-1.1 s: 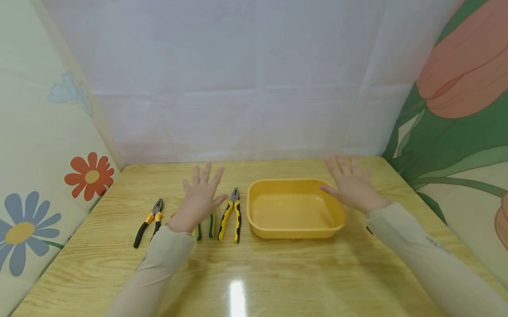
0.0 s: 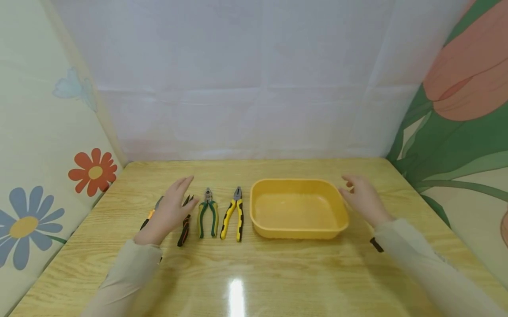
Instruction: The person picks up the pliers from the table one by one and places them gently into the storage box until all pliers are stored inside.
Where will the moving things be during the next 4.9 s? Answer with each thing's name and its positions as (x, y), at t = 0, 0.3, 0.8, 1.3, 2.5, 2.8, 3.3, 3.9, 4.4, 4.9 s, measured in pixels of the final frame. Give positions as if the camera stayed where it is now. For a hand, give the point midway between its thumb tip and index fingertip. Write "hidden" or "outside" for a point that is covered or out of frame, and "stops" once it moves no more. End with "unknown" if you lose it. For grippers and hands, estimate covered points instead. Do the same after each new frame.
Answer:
left hand: (198, 188) (189, 194) (172, 204) (160, 212) (161, 219) (159, 221) (160, 221) (159, 217) (158, 208) (166, 210)
right hand: (347, 183) (348, 191) (346, 197) stops

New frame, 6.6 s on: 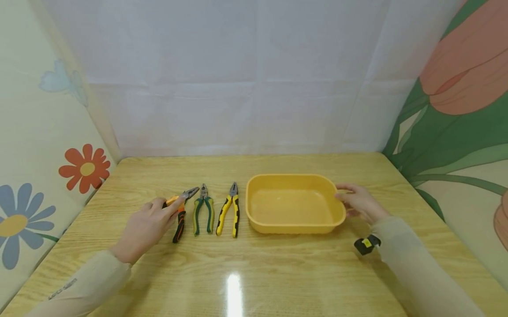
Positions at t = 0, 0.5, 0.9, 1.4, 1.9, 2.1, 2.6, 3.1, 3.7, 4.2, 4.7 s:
black and orange combination pliers: (175, 202) (182, 201) (187, 200) (195, 201) (207, 202) (211, 202) (219, 202) (224, 201) (233, 202) (240, 201) (248, 203)
left hand: (184, 206) (191, 205) (196, 206) (205, 207) (217, 208) (220, 208) (228, 209) (235, 206) (242, 209) (249, 208) (258, 210)

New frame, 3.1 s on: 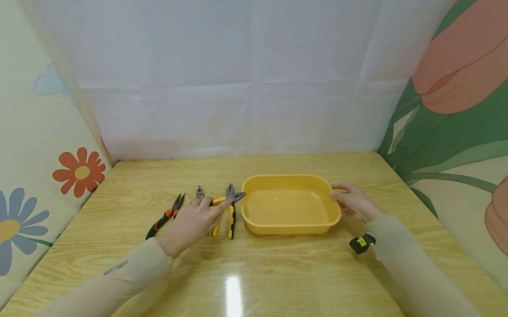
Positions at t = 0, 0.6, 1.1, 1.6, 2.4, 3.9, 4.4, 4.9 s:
black and orange combination pliers: (219, 203) (228, 203) (235, 202) (243, 204) (256, 205) (276, 203) (284, 203) (289, 205)
left hand: (230, 208) (237, 210) (244, 209) (253, 211) (266, 212) (286, 210) (293, 210) (299, 211)

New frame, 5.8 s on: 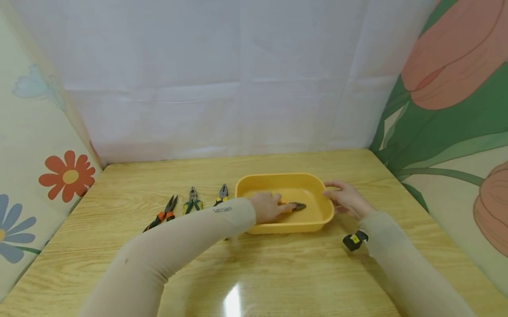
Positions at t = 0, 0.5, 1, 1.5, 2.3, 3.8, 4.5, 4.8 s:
left hand: (293, 212) (291, 213) (287, 203) (274, 201) (258, 202) (210, 211) (195, 210) (187, 211)

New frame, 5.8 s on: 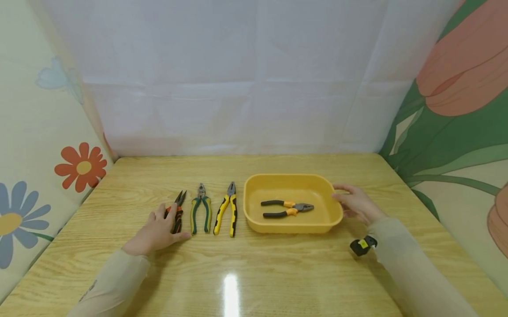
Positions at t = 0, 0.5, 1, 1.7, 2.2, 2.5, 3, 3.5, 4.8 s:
black and red needle-nose pliers: (174, 216) (174, 215) (173, 214) (172, 211) (171, 204) (173, 202) (177, 200) (185, 200) (209, 200)
left hand: (185, 222) (185, 221) (182, 219) (182, 215) (180, 208) (182, 207) (185, 207) (194, 207) (216, 211)

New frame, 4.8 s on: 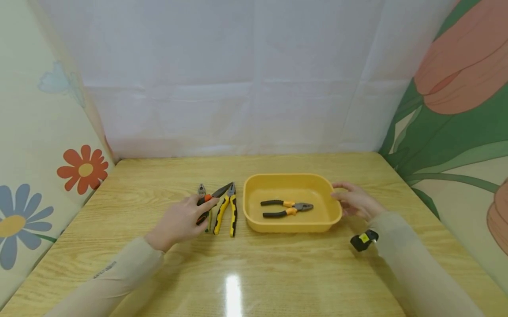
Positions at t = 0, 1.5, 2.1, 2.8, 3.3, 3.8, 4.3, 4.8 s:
black and red needle-nose pliers: (208, 200) (237, 198) (244, 196) (254, 193) (264, 192) (271, 193) (277, 193) (283, 195)
left hand: (215, 211) (244, 208) (252, 207) (261, 203) (271, 202) (280, 203) (287, 205) (293, 206)

